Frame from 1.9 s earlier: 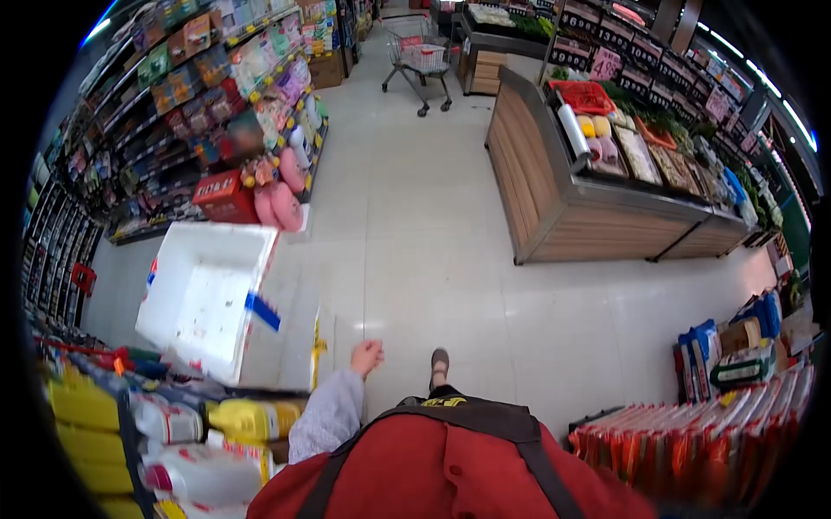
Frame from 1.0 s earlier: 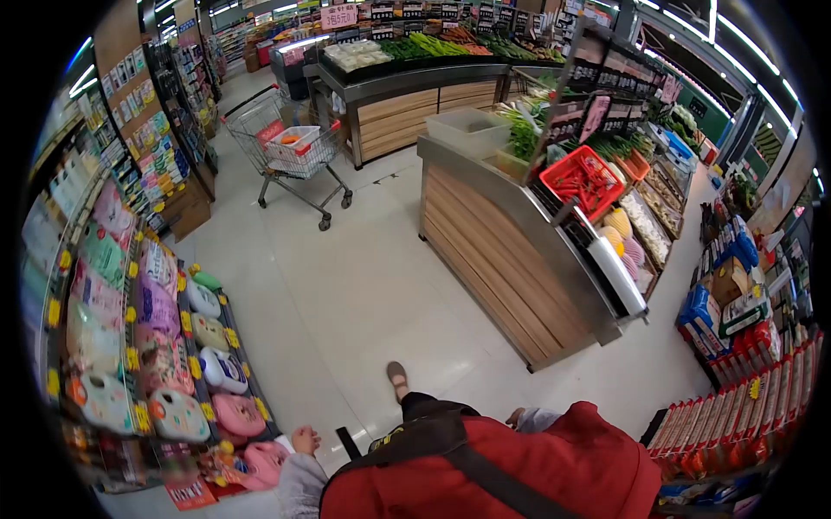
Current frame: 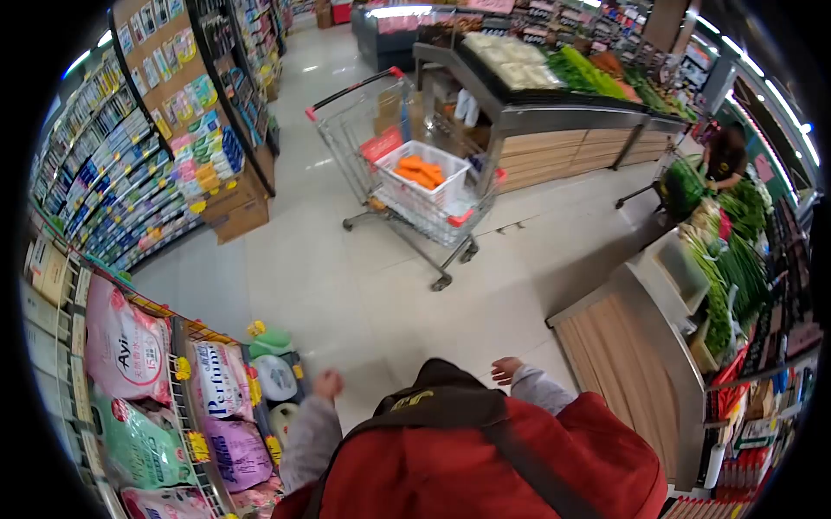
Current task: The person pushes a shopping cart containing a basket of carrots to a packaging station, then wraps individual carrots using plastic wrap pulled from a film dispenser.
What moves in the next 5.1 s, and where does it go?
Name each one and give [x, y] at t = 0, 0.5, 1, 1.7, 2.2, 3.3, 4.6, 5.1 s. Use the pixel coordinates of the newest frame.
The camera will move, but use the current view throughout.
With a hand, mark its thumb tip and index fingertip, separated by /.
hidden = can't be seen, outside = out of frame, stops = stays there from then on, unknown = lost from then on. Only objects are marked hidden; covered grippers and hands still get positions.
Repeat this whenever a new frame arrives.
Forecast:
metal shopping cart with basket of carrots: [409, 171] [406, 174] [427, 167] [428, 210] [464, 259] [565, 469] outside [704, 498]
left hand: [334, 370]/[337, 376] [305, 195]/[306, 197] [327, 101]/[321, 97] [348, 115]/[344, 117] [392, 152]/[388, 151] [603, 385]/[603, 376] outside [703, 514]/[705, 506]
right hand: [489, 362]/[489, 365] [436, 230]/[445, 220] [423, 205]/[433, 197] [407, 260]/[421, 255] [408, 285]/[430, 297] [496, 459]/[505, 473] outside outside

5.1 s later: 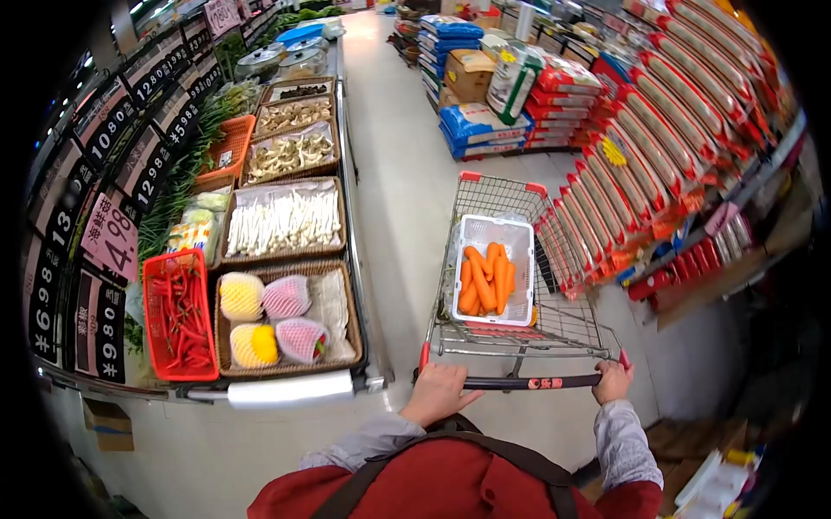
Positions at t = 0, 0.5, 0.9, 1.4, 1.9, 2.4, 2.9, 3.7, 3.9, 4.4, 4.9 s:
metal shopping cart with basket of carrots: [509, 279] [471, 151] [446, 88] [414, 47] [396, 26] [383, 15] [379, 9] [364, 5] [360, 4] [344, 5] [318, 10]
left hand: [480, 394]/[460, 382] [481, 213]/[457, 216] [441, 122]/[425, 126] [397, 62]/[387, 67] [380, 37]/[373, 41] [371, 24]/[366, 27] [368, 14]/[364, 17] [363, 6]/[360, 9] [363, 5]/[359, 7] [351, 6]/[348, 7] [329, 8]/[327, 10]
right hand: [598, 382]/[598, 371] [568, 214]/[566, 207] [516, 127]/[513, 123] [457, 68]/[457, 66] [427, 41]/[427, 40] [409, 24]/[409, 23] [401, 15]/[401, 15] [389, 8]/[388, 8] [385, 6]/[384, 6] [366, 5]/[365, 5] [340, 8]/[338, 8]

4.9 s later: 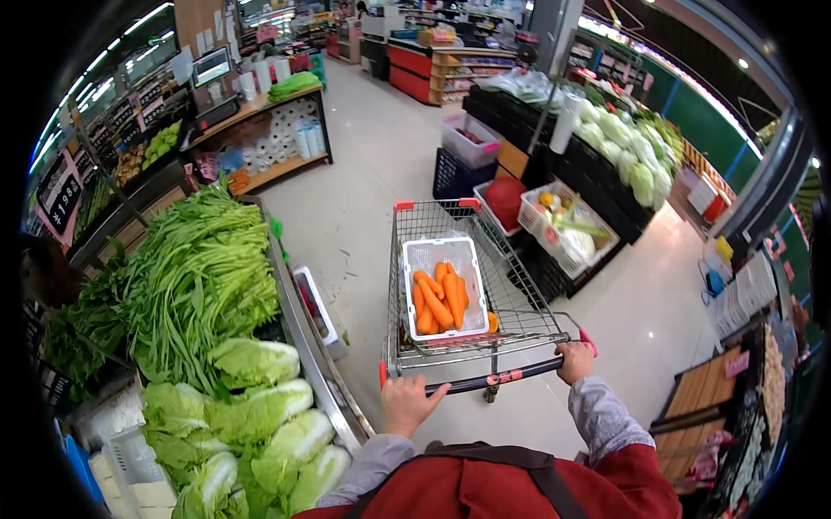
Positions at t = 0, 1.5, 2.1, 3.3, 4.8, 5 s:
metal shopping cart with basket of carrots: [457, 288] [391, 45] [384, 33] [387, 44] [381, 31] [384, 33]
left hand: [448, 387]/[420, 391] [364, 94]/[357, 99] [367, 69]/[361, 73] [382, 43]/[383, 44] [355, 52]/[354, 55] [359, 51]/[358, 53]
right hand: [562, 363]/[559, 354] [419, 100]/[419, 98] [409, 73]/[409, 73] [421, 53]/[421, 53] [379, 54]/[382, 55] [380, 55]/[382, 56]

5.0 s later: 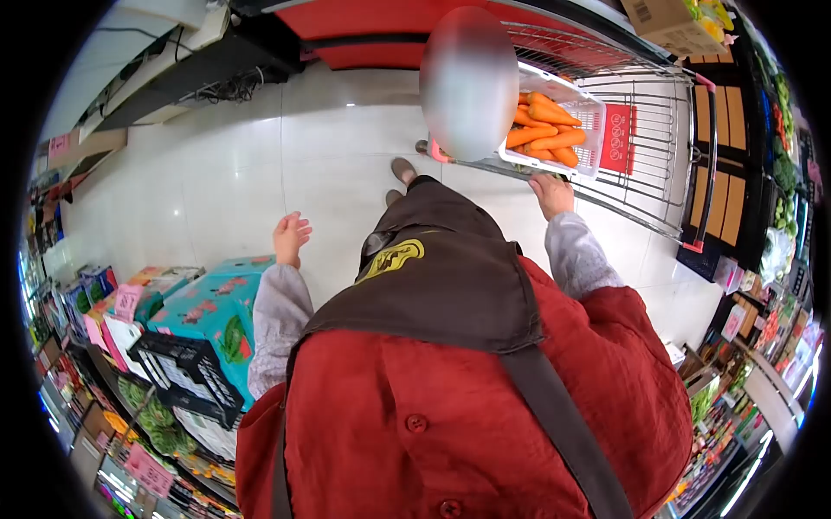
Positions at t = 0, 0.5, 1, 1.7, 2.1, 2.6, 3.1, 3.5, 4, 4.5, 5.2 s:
metal shopping cart with basket of carrots: [584, 132] [566, 122] [568, 120] [560, 126] stops
left hand: [296, 213]/[299, 214] [306, 133]/[308, 135] [327, 38]/[330, 39] outside outside outside outside outside outside unknown
right hand: [531, 183]/[535, 179] [530, 174]/[533, 170] [526, 168]/[531, 166] outside outside unknown

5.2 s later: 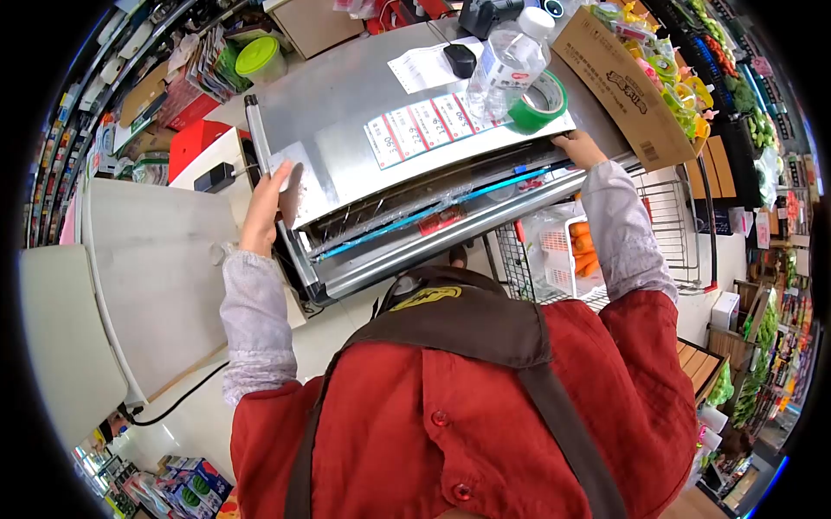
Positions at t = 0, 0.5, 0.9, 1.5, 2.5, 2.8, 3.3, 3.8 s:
steel and blue film dispenser: [428, 169] [416, 153] stops
large orange carrot: hidden hidden hidden hidden [611, 250] [612, 244] [637, 236] [580, 254]
left hand: [286, 162]/[291, 169] [382, 249]/[377, 245] [447, 244]/[443, 245] [456, 272]/[455, 271] [494, 272]/[491, 271] [500, 278]/[497, 276] [513, 271]/[509, 271] [453, 270]/[452, 267]
right hand: [552, 138]/[555, 139] [616, 198]/[608, 202] [554, 277]/[549, 284] [492, 311]/[487, 309] [604, 257]/[602, 263] [605, 244]/[613, 255] [627, 243]/[642, 237] [590, 251]/[575, 233]

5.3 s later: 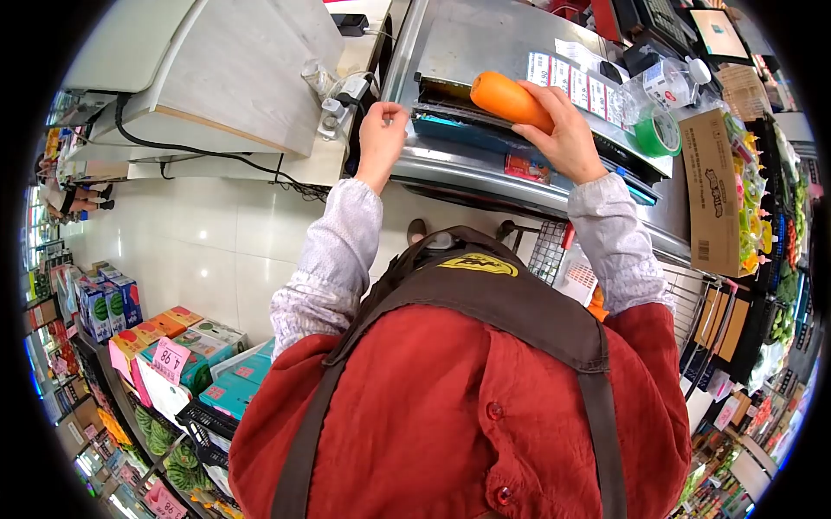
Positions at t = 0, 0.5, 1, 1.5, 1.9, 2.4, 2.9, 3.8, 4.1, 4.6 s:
large orange carrot: [519, 104] [519, 107] [513, 105] [516, 106] [519, 104] [517, 102] [516, 100] [498, 109] stops
left hand: [408, 112]/[405, 113] [422, 110]/[412, 116] [414, 113]/[411, 117] [426, 115]/[423, 122] [440, 117]/[443, 128] [421, 118]/[416, 123] [420, 117]/[420, 121] [420, 105]/[422, 108] [433, 97]/[434, 95] [455, 114]/[479, 82]
right hand: [521, 126]/[523, 85] [521, 131]/[524, 89] [516, 127]/[518, 85] [519, 129]/[520, 86] [523, 128]/[525, 86] [520, 125]/[522, 83] [519, 123]/[521, 81] [482, 132]/[492, 85] [483, 123]/[493, 88] [487, 125]/[500, 89]

